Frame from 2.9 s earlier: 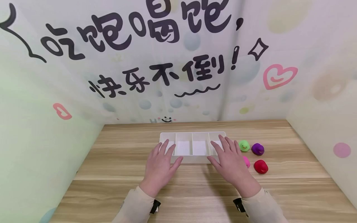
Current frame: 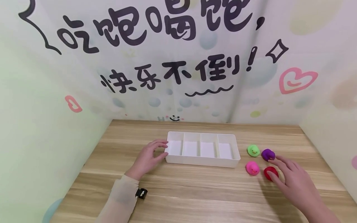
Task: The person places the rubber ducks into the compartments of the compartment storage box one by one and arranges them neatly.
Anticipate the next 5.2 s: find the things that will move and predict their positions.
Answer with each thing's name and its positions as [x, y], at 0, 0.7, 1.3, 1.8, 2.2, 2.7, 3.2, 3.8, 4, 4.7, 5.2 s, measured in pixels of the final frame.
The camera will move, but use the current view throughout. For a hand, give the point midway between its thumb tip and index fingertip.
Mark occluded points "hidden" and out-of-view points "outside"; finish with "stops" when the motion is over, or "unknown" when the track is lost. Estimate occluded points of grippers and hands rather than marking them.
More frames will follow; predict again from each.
red rubber duck: [271, 173] [271, 173] [272, 173] [272, 173] [270, 168] [260, 163] [247, 156] [235, 152] [230, 152] [213, 149] [202, 148]
right hand: [267, 167] [270, 170] [270, 173] [270, 175] [269, 171] [257, 165] [244, 158] [232, 155] [227, 154] [209, 151] [198, 149]

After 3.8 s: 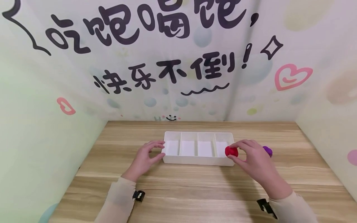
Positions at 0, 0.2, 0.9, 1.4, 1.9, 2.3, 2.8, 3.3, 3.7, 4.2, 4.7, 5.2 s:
red rubber duck: [231, 151] [227, 151] [210, 148] [199, 147] [189, 147] [184, 145] [178, 143] [175, 144] [174, 145] stops
right hand: [229, 154] [224, 153] [206, 150] [195, 149] [186, 148] [180, 147] [174, 145] [171, 145] [171, 146] stops

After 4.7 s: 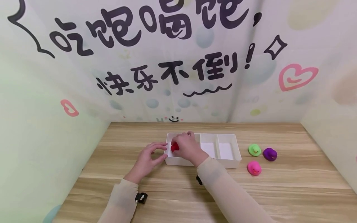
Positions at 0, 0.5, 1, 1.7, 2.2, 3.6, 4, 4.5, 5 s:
right hand: [172, 149] [172, 149] [171, 148] [180, 145] [196, 145] [233, 147] [241, 149] [249, 155] [255, 162]

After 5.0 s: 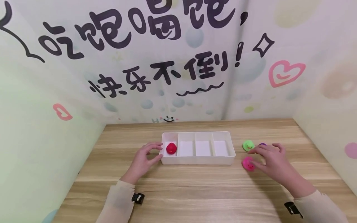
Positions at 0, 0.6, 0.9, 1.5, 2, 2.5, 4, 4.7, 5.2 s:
pink rubber duck: [248, 164] [249, 163] [248, 164] [249, 163] [249, 160] [248, 155] [228, 143] [212, 143] [204, 142]
right hand: [248, 158] [248, 164] [248, 165] [248, 165] [248, 161] [247, 156] [228, 145] [211, 144] [203, 143]

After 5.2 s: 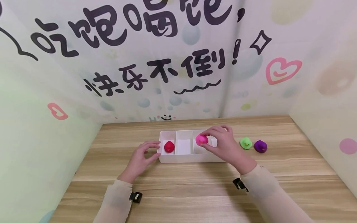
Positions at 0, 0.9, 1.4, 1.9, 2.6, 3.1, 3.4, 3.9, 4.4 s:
pink rubber duck: [202, 140] [193, 140] [190, 140] [186, 143] [185, 144] stops
right hand: [200, 141] [192, 141] [188, 141] [184, 144] [184, 145] stops

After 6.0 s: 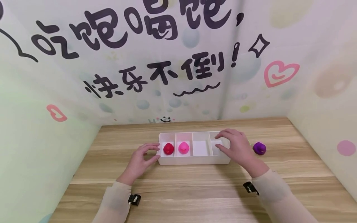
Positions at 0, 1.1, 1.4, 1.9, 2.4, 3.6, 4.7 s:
purple rubber duck: [259, 148] [259, 148] [259, 148] [259, 148] [260, 148] [260, 148] [251, 140]
right hand: [215, 142] [240, 148] [248, 148] [255, 149] [259, 149] [259, 148] [249, 141]

